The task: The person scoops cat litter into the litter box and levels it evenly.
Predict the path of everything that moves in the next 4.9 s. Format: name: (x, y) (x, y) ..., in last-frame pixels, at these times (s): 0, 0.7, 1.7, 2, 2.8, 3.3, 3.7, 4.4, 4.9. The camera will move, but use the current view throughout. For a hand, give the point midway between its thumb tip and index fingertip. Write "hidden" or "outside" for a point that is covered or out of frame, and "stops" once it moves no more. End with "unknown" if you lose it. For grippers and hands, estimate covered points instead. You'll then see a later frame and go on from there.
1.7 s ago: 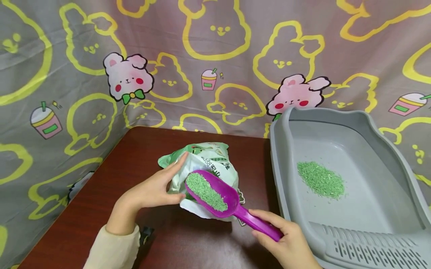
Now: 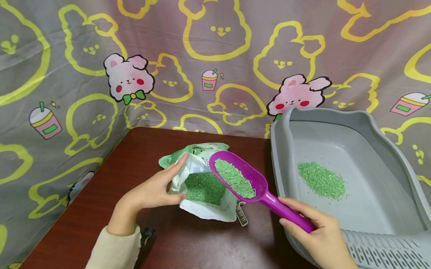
purple plastic litter scoop: (255, 185) (278, 179) (329, 169) (342, 169) (351, 172) (351, 174) (347, 178) (346, 185) (357, 188)
right hand: (282, 211) (304, 207) (357, 201) (368, 199) (373, 196) (370, 195) (367, 196) (371, 200) (386, 201)

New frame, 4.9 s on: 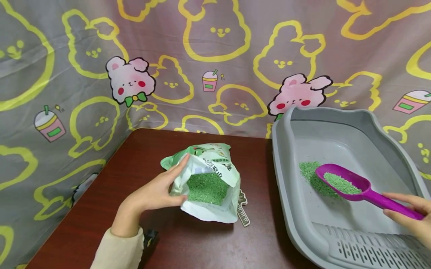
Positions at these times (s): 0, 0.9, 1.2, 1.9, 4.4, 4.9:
purple plastic litter scoop: (360, 188) (361, 191) (363, 192) (365, 197) hidden hidden
right hand: (389, 200) (388, 202) (392, 203) (395, 206) unknown

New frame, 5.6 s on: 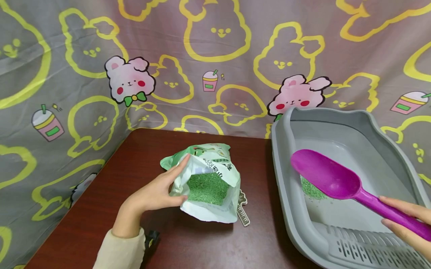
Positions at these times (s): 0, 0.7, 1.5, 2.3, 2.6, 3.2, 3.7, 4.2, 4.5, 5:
purple plastic litter scoop: (347, 185) (322, 187) (292, 190) (255, 201) (249, 204) (244, 200) (241, 200) (240, 199) (239, 198) (231, 195)
right hand: (385, 206) (360, 211) (326, 214) (286, 220) (278, 220) (264, 215) (257, 216) (255, 215) (253, 214) (244, 208)

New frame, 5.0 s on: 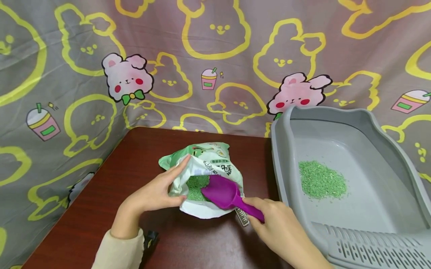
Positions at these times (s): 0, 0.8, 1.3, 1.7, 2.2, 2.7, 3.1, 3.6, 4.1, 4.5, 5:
purple plastic litter scoop: (230, 196) (222, 195) (217, 192) (219, 194) (222, 199) (224, 201) (226, 202) (227, 205) (227, 203) (229, 199) (233, 193)
right hand: (243, 209) (235, 209) (230, 206) (234, 209) (239, 218) (243, 220) (246, 223) (248, 228) (250, 225) (252, 220) (257, 214)

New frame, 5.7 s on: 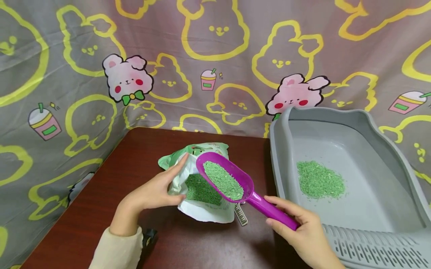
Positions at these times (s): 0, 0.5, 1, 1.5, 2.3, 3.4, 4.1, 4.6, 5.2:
purple plastic litter scoop: (242, 188) (260, 180) (279, 174) (314, 167) (342, 163) (346, 178) (352, 183) (354, 186) (358, 185)
right hand: (267, 210) (285, 206) (304, 201) (338, 195) (364, 187) (368, 191) (372, 190) (375, 194) (381, 191)

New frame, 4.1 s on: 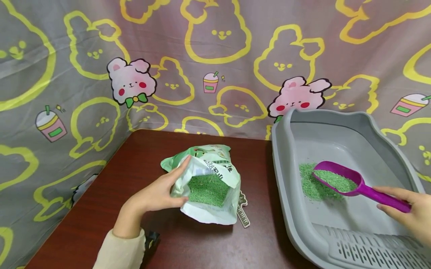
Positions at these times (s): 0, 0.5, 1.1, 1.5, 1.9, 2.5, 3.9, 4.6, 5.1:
purple plastic litter scoop: (354, 185) (356, 188) (360, 187) (363, 184) (365, 187) (367, 185) (333, 164) (289, 160) (260, 155)
right hand: (374, 192) (378, 196) (383, 193) (383, 190) (393, 197) (389, 190) (358, 191) (304, 187) (270, 179)

